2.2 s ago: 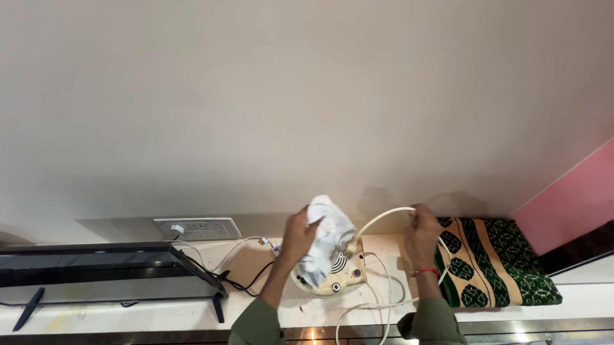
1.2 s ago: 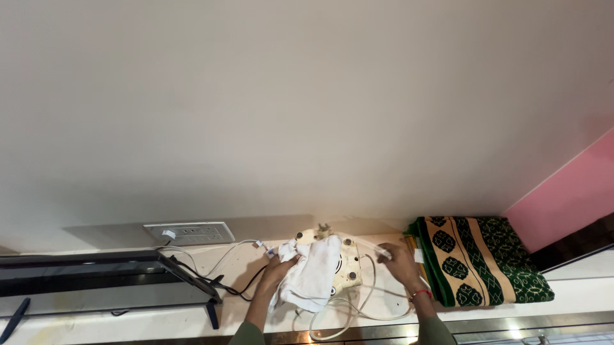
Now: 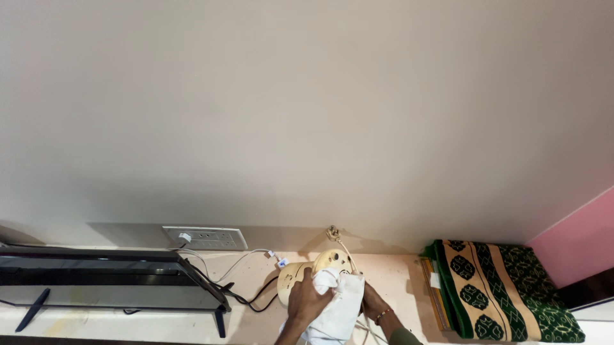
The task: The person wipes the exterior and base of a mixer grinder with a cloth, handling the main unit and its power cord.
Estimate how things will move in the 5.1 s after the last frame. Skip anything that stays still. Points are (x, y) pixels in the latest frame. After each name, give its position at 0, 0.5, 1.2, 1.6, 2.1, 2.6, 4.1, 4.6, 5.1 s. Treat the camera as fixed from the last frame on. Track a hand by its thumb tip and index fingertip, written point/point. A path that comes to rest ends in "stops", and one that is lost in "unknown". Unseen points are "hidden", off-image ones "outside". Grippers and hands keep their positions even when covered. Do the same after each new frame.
cream mixer grinder base: (317, 276) (308, 277) (312, 279) (314, 278) (315, 282) (318, 282) (337, 273) (351, 276) (349, 268)
white cloth: (337, 305) (337, 298) (341, 297) (328, 304) (309, 317) (296, 321) (338, 320) (356, 321) (335, 315)
white power cord with plug: (347, 254) (347, 254) (373, 320) (367, 290) (353, 291) (352, 289) (377, 291) (380, 324) (365, 308)
left hand: (333, 291)/(310, 269) (337, 280)/(315, 262) (331, 277)/(326, 268) (311, 289)/(309, 278) (305, 286)/(309, 282) (287, 288)/(274, 286) (344, 300)/(337, 276) (365, 305)/(362, 275) (346, 295)/(355, 269)
right hand: (352, 268)/(340, 284) (346, 275)/(337, 278) (366, 291)/(352, 295) (358, 286)/(351, 280) (343, 294)/(346, 284) (333, 304)/(348, 294) (372, 267)/(365, 281) (369, 284)/(364, 279) (357, 285)/(354, 282)

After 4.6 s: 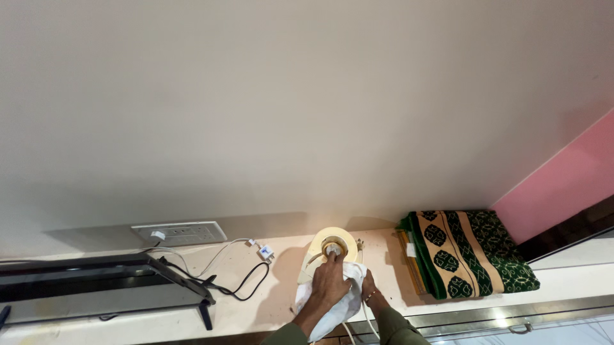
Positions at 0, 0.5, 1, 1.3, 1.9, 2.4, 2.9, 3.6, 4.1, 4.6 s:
cream mixer grinder base: (332, 257) (330, 249) (332, 252) (324, 255) (324, 255) (324, 255) (324, 255) (315, 254) stops
white cloth: (341, 298) (320, 294) (315, 284) (330, 255) (317, 251) (379, 209) (360, 246) (350, 264) stops
white power cord with plug: (364, 297) (349, 286) (371, 233) (387, 231) (315, 189) (274, 262) (291, 263) (289, 276) (284, 276) (275, 253)
left hand: (348, 282)/(343, 253) (329, 274)/(336, 248) (320, 259)/(321, 226) (335, 237)/(330, 201) (309, 215)/(312, 208) (276, 260)/(281, 258) (300, 261)/(296, 262) (300, 277)/(297, 282) (296, 278)/(293, 277) (283, 254)/(283, 254)
right hand: (351, 261)/(346, 257) (340, 263)/(336, 261) (370, 232)/(374, 218) (339, 221)/(333, 213) (314, 243)/(313, 234) (396, 192)/(386, 191) (374, 225)/(375, 223) (358, 244)/(353, 246) stops

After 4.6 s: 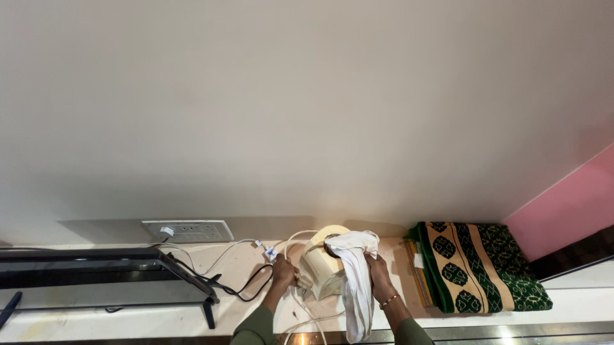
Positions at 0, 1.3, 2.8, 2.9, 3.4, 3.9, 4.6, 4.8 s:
cream mixer grinder base: (326, 263) (337, 262) (324, 267) (323, 265) (340, 255) (335, 260) (344, 266) (345, 265)
white cloth: (356, 273) (364, 277) (333, 256) (331, 257) (333, 259) (338, 256) (333, 262) (335, 262)
white power cord with plug: (287, 256) (337, 308) stops
left hand: (289, 258)/(289, 258) (358, 263)/(346, 248) (308, 249)/(302, 246) (308, 248)/(300, 247) (328, 249)/(310, 236) (328, 248)/(309, 239) (329, 255)/(311, 236) (329, 255)/(308, 237)
right hand: (365, 252)/(360, 251) (371, 257)/(367, 254) (346, 248)/(347, 229) (346, 254)/(343, 236) (341, 252)/(339, 235) (346, 250)/(347, 237) (340, 251)/(337, 236) (344, 253)/(343, 237)

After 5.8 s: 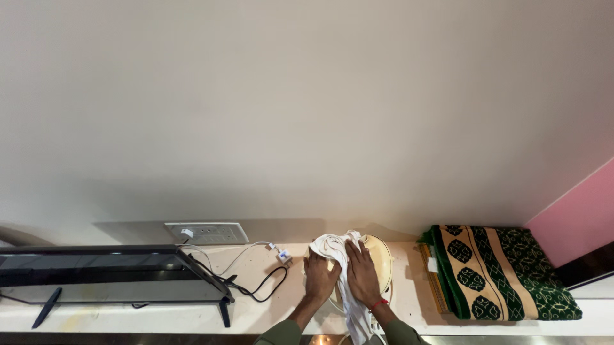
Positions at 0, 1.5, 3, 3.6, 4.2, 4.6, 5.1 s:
right hand: (349, 262)/(348, 244) (352, 269)/(353, 247) (358, 254)/(357, 239) (342, 259)/(342, 242) (344, 272)/(348, 250) (351, 253)/(349, 242) (347, 271)/(349, 250)

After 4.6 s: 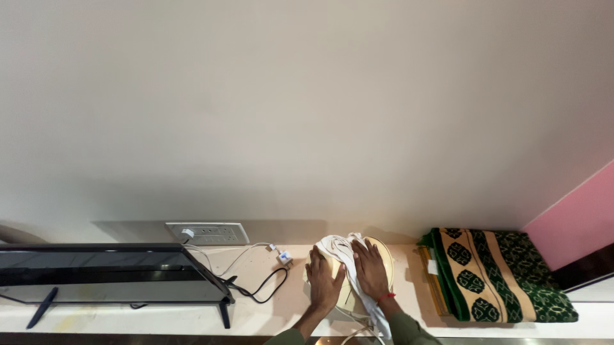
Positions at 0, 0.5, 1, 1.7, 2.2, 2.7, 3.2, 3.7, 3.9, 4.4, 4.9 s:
white cloth: (349, 265) (344, 270) (351, 275) (352, 277) (350, 266) (356, 266) (364, 274) (371, 270) (369, 268) (364, 269) (358, 286)
left hand: (344, 267)/(324, 253) (344, 272)/(330, 251) (346, 274)/(331, 253) (344, 272)/(328, 250) (348, 267)/(327, 250) (339, 264)/(319, 254) (355, 265)/(334, 252) (356, 267)/(338, 260) (354, 265)/(335, 256) (350, 266)/(333, 256) (342, 272)/(326, 256)
right hand: (355, 256)/(353, 244) (351, 273)/(353, 252) (355, 281)/(363, 258) (356, 282)/(364, 261) (356, 263)/(359, 247) (362, 260)/(369, 244) (370, 278)/(378, 258) (369, 248)/(373, 236) (369, 254)/(373, 240) (368, 257)/(373, 239) (362, 291)/(372, 268)

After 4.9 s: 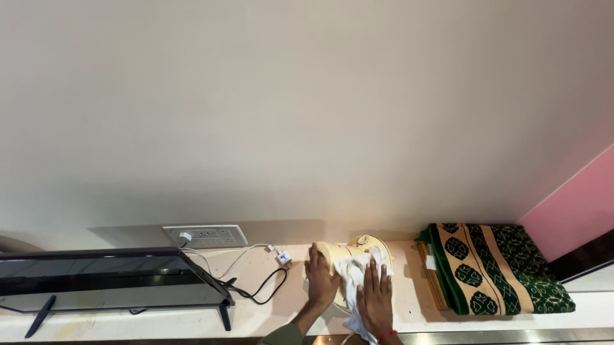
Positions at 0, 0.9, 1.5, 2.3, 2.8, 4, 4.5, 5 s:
white cloth: (356, 283) (351, 282) (356, 277) (338, 266) (338, 263) (351, 267) (359, 271) (362, 276)
left hand: (340, 269)/(324, 254) (337, 276)/(323, 266) (346, 271)/(330, 263) (333, 266)/(317, 251) (338, 267)/(325, 253) (344, 263)/(328, 252) (348, 265)/(332, 257) (355, 269)/(339, 253)
right hand: (360, 287)/(370, 264) (360, 287)/(367, 265) (364, 282)/(372, 260) (344, 268)/(347, 248) (345, 265)/(346, 246) (355, 259)/(354, 242) (364, 268)/(364, 248) (370, 280)/(374, 257)

